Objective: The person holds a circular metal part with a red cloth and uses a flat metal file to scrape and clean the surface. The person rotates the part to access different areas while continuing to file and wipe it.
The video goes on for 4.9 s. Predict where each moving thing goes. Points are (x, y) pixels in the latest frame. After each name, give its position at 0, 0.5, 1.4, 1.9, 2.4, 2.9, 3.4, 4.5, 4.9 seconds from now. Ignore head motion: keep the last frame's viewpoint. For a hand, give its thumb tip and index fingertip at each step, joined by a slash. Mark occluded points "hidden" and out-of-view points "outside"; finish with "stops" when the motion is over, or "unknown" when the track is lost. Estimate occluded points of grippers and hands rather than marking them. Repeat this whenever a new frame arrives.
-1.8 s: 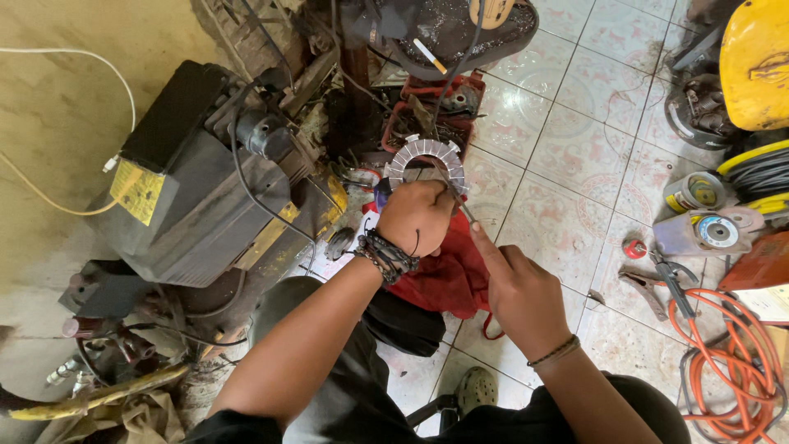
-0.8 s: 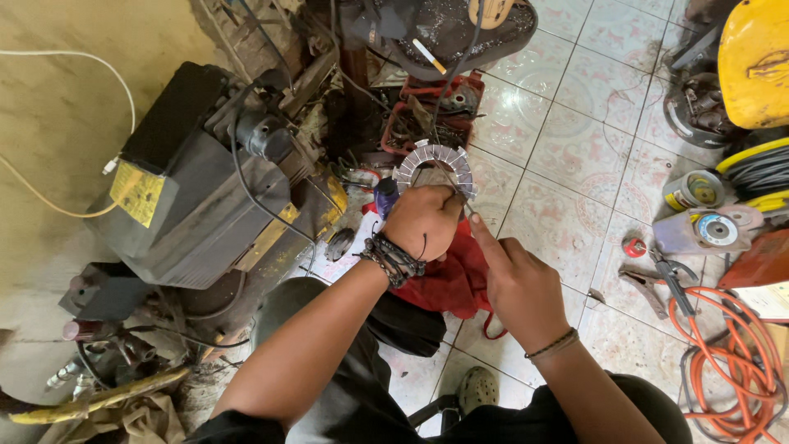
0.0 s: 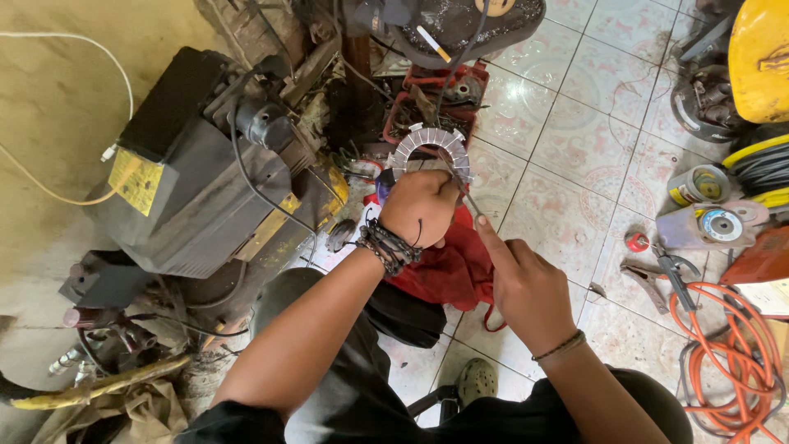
ring-shaped metal clutch plate: (432, 163) (437, 167) (483, 207) (508, 204) (480, 181) (480, 180) (466, 177) (461, 173) (471, 185)
flat metal file (hacksaw blade): (473, 210) (474, 204) (539, 226) (570, 223) (567, 224) (527, 205) (517, 208) (510, 209) (510, 207)
left hand: (466, 183)/(456, 205) (475, 195)/(460, 201) (492, 251)/(496, 235) (512, 230)/(515, 224) (487, 206)/(498, 199) (499, 216)/(505, 203) (483, 207)/(489, 199) (475, 202)/(478, 199) (485, 216)/(489, 207)
right hand: (508, 256)/(480, 222) (505, 248)/(480, 212) (520, 228)/(508, 239) (548, 226)/(539, 238) (577, 248)/(589, 195) (551, 259)/(541, 211) (542, 263)/(529, 216) (544, 267)/(520, 220) (542, 262)/(519, 219)

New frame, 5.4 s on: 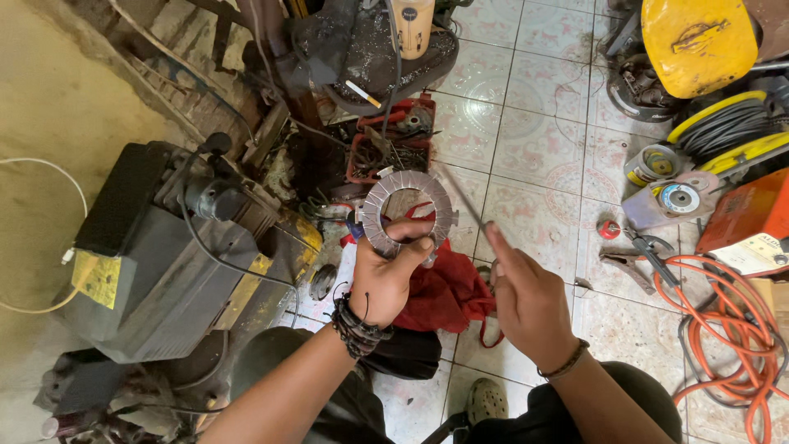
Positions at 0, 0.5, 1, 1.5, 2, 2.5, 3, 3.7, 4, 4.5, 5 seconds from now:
ring-shaped metal clutch plate: (407, 213) (450, 236) (444, 235) (431, 224) (404, 210) (386, 201) (399, 212) (377, 203) stops
flat metal file (hacksaw blade): (482, 226) (515, 240) (509, 239) (503, 237) (457, 242) (439, 238) (443, 234) (438, 242) stops
left hand: (427, 239)/(431, 234) (456, 268)/(463, 260) (466, 261)/(465, 260) (463, 246)/(461, 252) (435, 232)/(431, 239) (418, 219)/(420, 227) (433, 230)/(428, 238) (409, 218)/(414, 236) stops
right hand: (506, 272)/(494, 232) (496, 244)/(489, 259) (488, 247)/(481, 261) (503, 249)/(476, 243) (471, 285)/(466, 237) (472, 295)/(453, 251) (476, 292)/(454, 251) (480, 293)/(451, 257) stops

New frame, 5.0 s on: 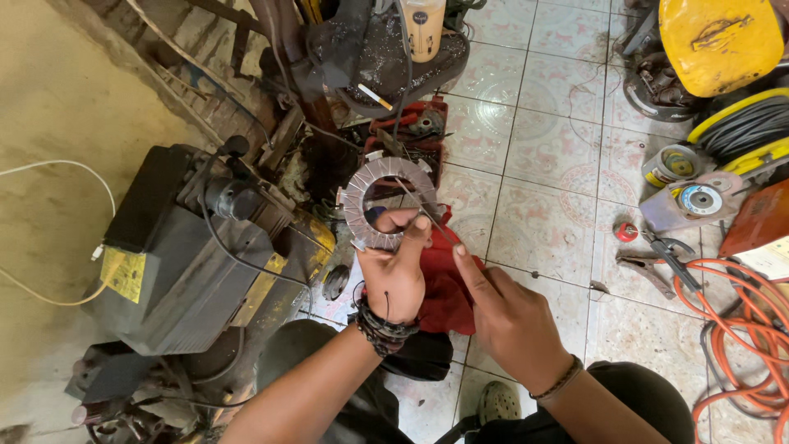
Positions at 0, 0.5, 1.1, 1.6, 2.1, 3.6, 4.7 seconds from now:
ring-shaped metal clutch plate: (390, 202) (390, 202) (386, 188) (393, 194) (391, 200) (388, 203) (365, 179)
flat metal file (hacksaw blade): (449, 241) (448, 239) (480, 238) (454, 238) (448, 241) (442, 239) (461, 245)
left hand: (421, 218)/(424, 231) (422, 216)/(421, 230) (403, 203)/(404, 214) (411, 208)/(411, 218) (420, 218)/(419, 215) (421, 220)/(419, 221) (391, 200)/(393, 200)
right hand: (485, 290)/(460, 253) (487, 291)/(459, 252) (502, 284)/(488, 241) (482, 289)/(461, 246) (484, 294)/(455, 252) (478, 293)/(451, 252) (495, 296)/(471, 253)

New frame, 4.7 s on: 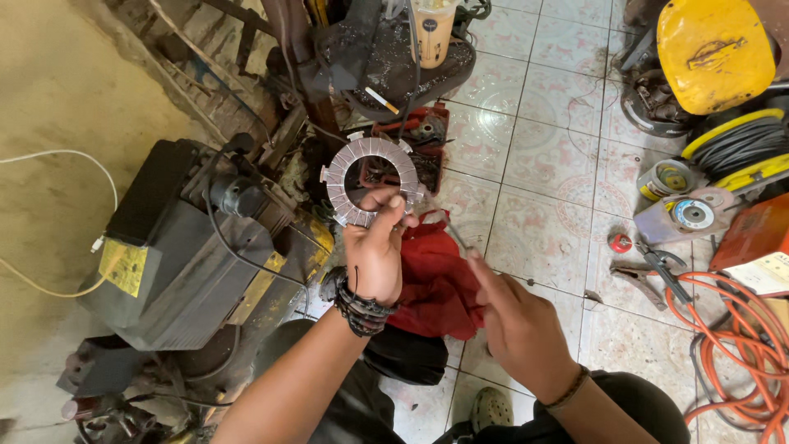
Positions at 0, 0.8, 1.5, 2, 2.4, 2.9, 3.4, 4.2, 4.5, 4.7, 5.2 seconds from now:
ring-shaped metal clutch plate: (372, 181) (398, 191) (400, 210) (395, 205) (395, 200) (398, 204) stops
flat metal file (hacksaw blade): (465, 249) (478, 251) (458, 241) (451, 244) (454, 245) (454, 241) stops
left hand: (398, 203)/(399, 203) (411, 209)/(411, 217) (437, 232)/(432, 225) (430, 228)/(427, 220) (416, 219)/(421, 224) (426, 221)/(429, 227) (432, 229)/(430, 226) stops
right hand: (497, 300)/(476, 257) (488, 287)/(488, 239) (481, 292)/(468, 248) (477, 295)/(459, 254) stops

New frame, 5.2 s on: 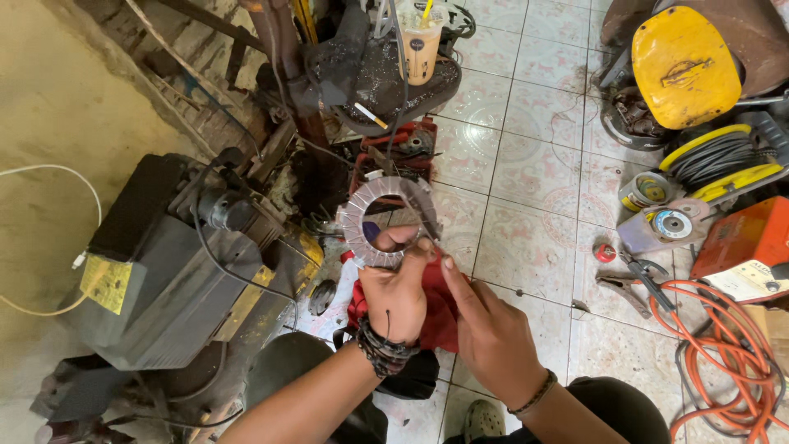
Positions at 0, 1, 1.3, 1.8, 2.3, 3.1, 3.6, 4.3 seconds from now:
ring-shaped metal clutch plate: (390, 222) (387, 218) (382, 218) (387, 220) (388, 222) (391, 223) (405, 221) (374, 197)
flat metal file (hacksaw blade): (440, 250) (439, 251) (438, 253) (440, 253) (438, 250) (439, 249) (447, 243) (476, 247)
left hand: (423, 244)/(421, 242) (420, 239)/(419, 238) (417, 238)/(413, 234) (421, 242)/(417, 237) (423, 244)/(420, 243) (425, 245)/(424, 242) (432, 240)/(433, 244) (395, 213)/(403, 229)
right hand: (470, 305)/(449, 265) (470, 301)/(448, 264) (472, 305)/(447, 268) (475, 305)/(449, 268) (469, 303)/(447, 265) (471, 304)/(448, 264) (472, 302)/(453, 256) (487, 296)/(483, 253)

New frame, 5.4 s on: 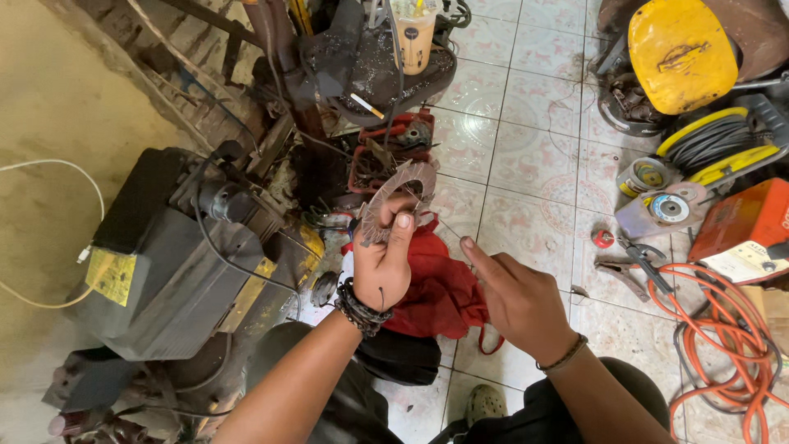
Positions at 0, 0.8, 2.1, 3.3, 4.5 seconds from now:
ring-shaped metal clutch plate: (397, 203) (386, 191) (378, 199) (386, 200) (374, 196)
flat metal file (hacksaw blade): (459, 237) (460, 236) (436, 237) stops
left hand: (405, 208)/(424, 209) (399, 206)/(413, 216) (408, 217)/(406, 218) (417, 217)/(418, 219) (407, 211)/(410, 219)
right hand: (492, 275)/(467, 245) (483, 276)/(466, 236) (473, 296)/(445, 249) stops

